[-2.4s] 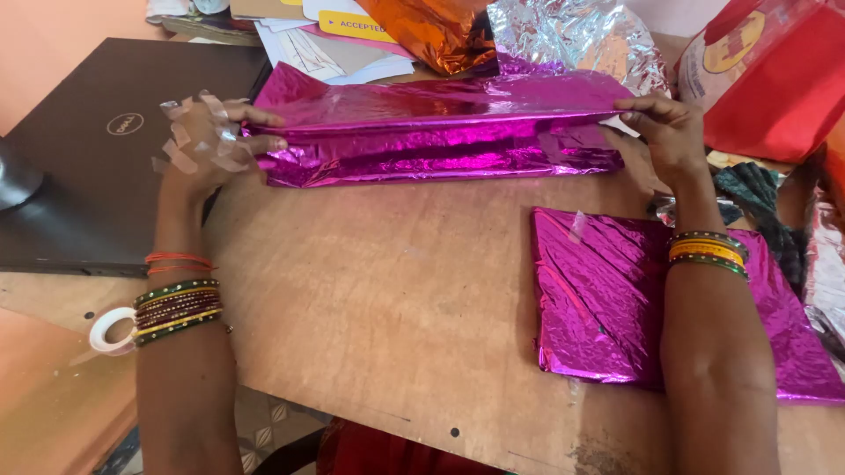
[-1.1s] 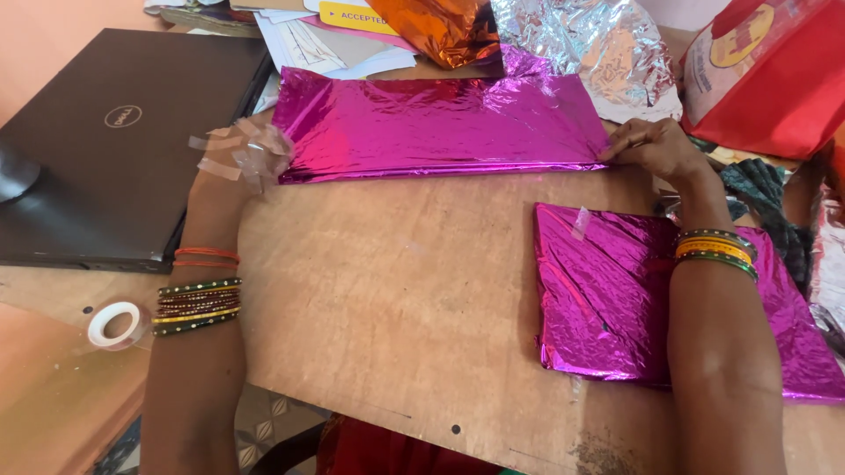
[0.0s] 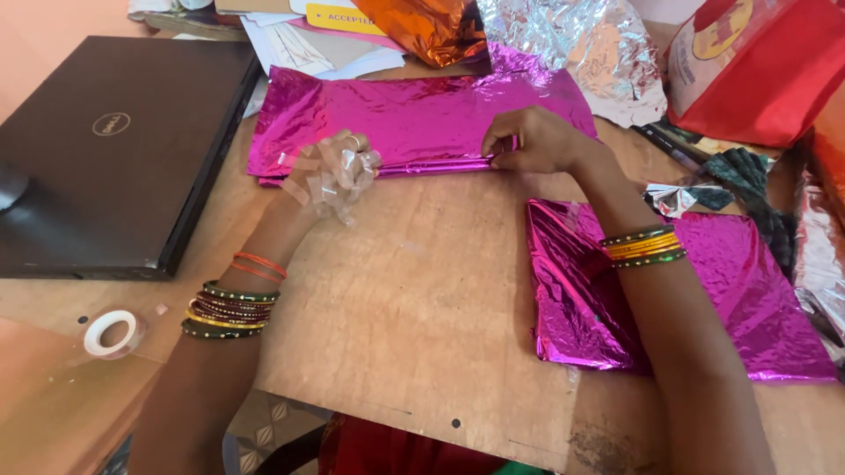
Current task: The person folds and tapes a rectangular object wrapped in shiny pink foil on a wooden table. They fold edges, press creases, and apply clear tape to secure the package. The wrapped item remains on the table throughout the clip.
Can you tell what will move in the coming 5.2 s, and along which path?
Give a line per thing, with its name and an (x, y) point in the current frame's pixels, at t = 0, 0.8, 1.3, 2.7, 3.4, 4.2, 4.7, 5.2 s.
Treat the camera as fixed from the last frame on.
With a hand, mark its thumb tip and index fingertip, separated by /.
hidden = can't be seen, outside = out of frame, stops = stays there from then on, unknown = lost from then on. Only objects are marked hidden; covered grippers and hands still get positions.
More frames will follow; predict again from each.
left hand: (367, 163)/(380, 149) (374, 171)/(382, 158) (369, 187)/(389, 155) (386, 175)/(391, 142) (477, 135)/(485, 114) (475, 185)/(503, 136) (497, 155)/(499, 125) (533, 163)/(536, 127)
right hand: (495, 166)/(487, 154) (496, 162)/(492, 159) (496, 172)/(500, 164) (486, 167)/(471, 163) (494, 177)/(487, 170) (551, 170)/(557, 166) (556, 179)/(559, 175) (566, 156)/(575, 169)

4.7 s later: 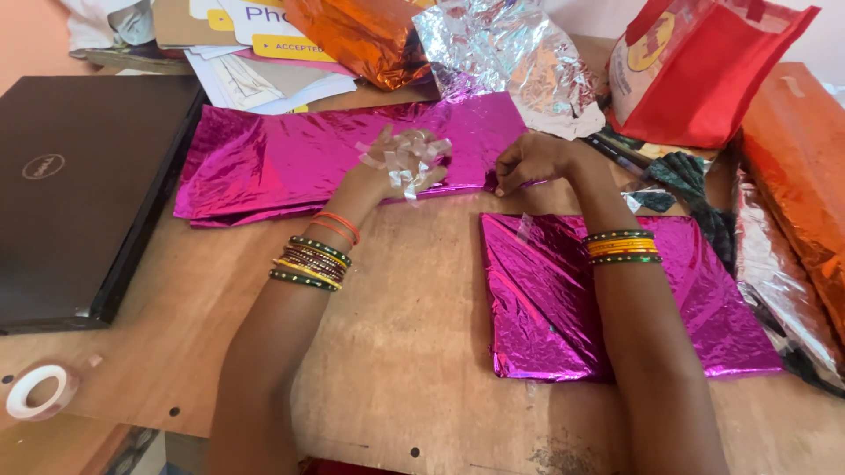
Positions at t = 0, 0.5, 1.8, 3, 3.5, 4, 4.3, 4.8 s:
left hand: (445, 175)/(446, 145) (480, 180)/(482, 145) (479, 181)/(480, 148) (478, 185)/(477, 147) stops
right hand: (504, 194)/(506, 190) (512, 171)/(523, 183) (532, 117)/(550, 122) (494, 195)/(496, 187) (531, 194)/(527, 176) (545, 178)/(562, 183) (548, 172)/(565, 183) (543, 181)/(560, 183)

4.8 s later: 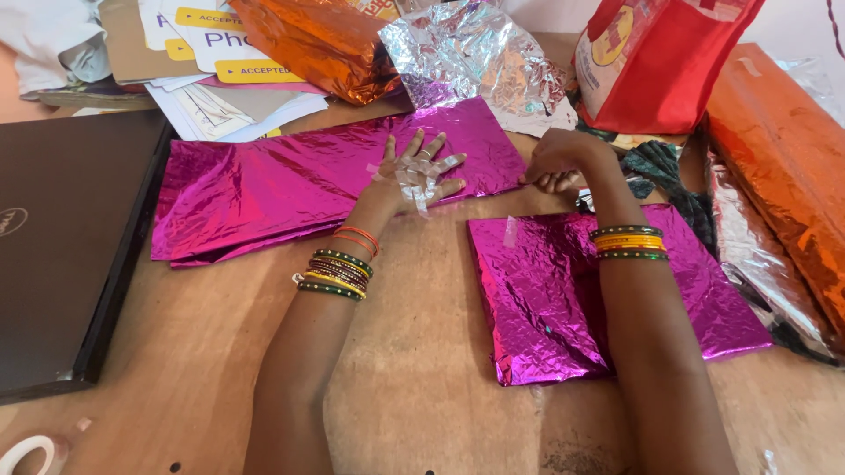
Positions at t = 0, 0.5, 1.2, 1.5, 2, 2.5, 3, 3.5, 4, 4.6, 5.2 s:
left hand: (463, 197)/(460, 154) (464, 191)/(463, 148) (474, 189)/(455, 147) (464, 191)/(450, 134) (462, 193)/(450, 141) (465, 190)/(449, 142) (449, 219)/(449, 145) (452, 182)/(456, 156) (458, 182)/(456, 144) (462, 190)/(458, 151) (455, 179)/(455, 152)
right hand: (525, 182)/(542, 183) (516, 142)/(522, 146) (460, 135)/(470, 137) (503, 128)/(507, 134) (495, 122)/(497, 134) (486, 165)/(492, 154) (481, 185)/(541, 120) (477, 182)/(514, 105) (481, 183)/(523, 113) (472, 181)/(533, 122) (475, 181)/(516, 109)

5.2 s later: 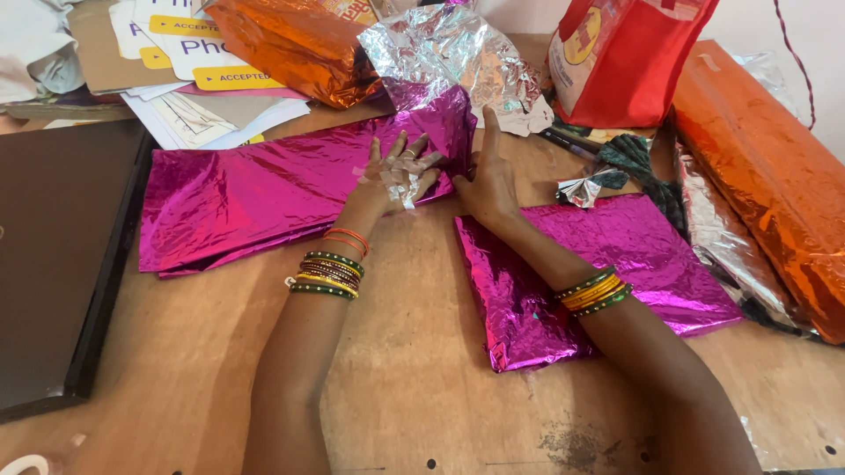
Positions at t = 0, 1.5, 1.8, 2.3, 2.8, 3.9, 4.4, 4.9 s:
long pink foil package with open ends: (319, 182) (321, 183) (322, 183) (315, 183) (309, 188) (302, 185) stops
left hand: (440, 177)/(439, 151) (446, 191)/(440, 152) (448, 189)/(440, 152) (436, 174)/(440, 146) (424, 167)/(420, 136) (415, 160)/(404, 141) (401, 140)/(391, 119) (396, 200)/(398, 169)
right hand: (460, 178)/(496, 108) (458, 173)/(500, 125) (457, 180)/(490, 138) (457, 180)/(474, 125) (455, 183)/(448, 131) (451, 190)/(444, 184) (453, 198)/(440, 190) (449, 200)/(438, 193)

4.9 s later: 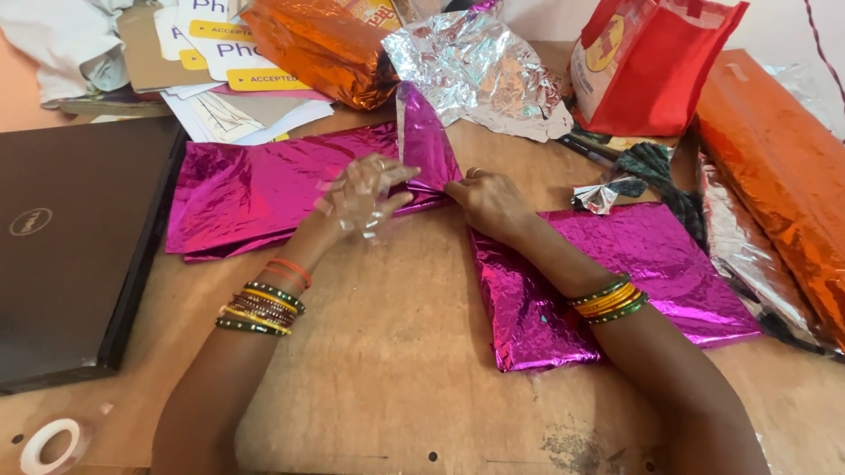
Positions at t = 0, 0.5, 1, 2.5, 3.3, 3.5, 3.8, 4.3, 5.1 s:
long pink foil package with open ends: (321, 185) (317, 183) (316, 183) (308, 186) (305, 181) (304, 185) (303, 183) (309, 180) (309, 180)
left hand: (411, 199)/(415, 169) (394, 216)/(407, 193) (372, 241)/(394, 205) (389, 201)/(375, 183) (380, 208)/(360, 176) (389, 197)/(383, 152) (387, 232)/(405, 199) (388, 217)/(400, 191) (405, 229)/(421, 194)
right hand: (463, 200)/(453, 194) (462, 202)/(455, 197) (462, 204)/(451, 196) (442, 201)/(435, 188) (429, 212)/(425, 200) (427, 214)/(420, 202) (426, 214)/(408, 204) (431, 213)/(404, 200) (450, 197)/(441, 190)

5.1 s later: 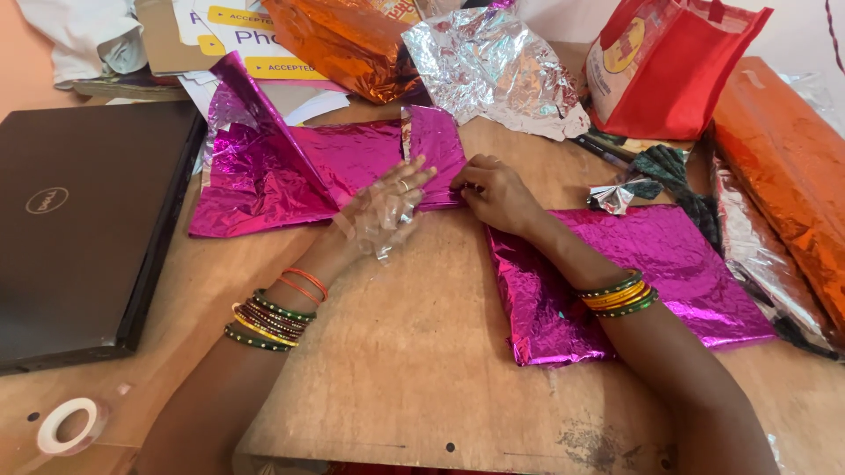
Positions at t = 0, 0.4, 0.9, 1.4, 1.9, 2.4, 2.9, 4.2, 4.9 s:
left hand: (421, 223)/(437, 189) (415, 207)/(419, 182) (416, 210)/(417, 189) (415, 211)/(418, 188) stops
right hand: (466, 193)/(458, 186) (469, 176)/(460, 170) (537, 210)/(532, 208) (532, 245)/(523, 239) (531, 248)/(522, 240) (525, 254)/(516, 248) (519, 244)/(525, 239) (527, 248)/(528, 235) (533, 251)/(528, 239)

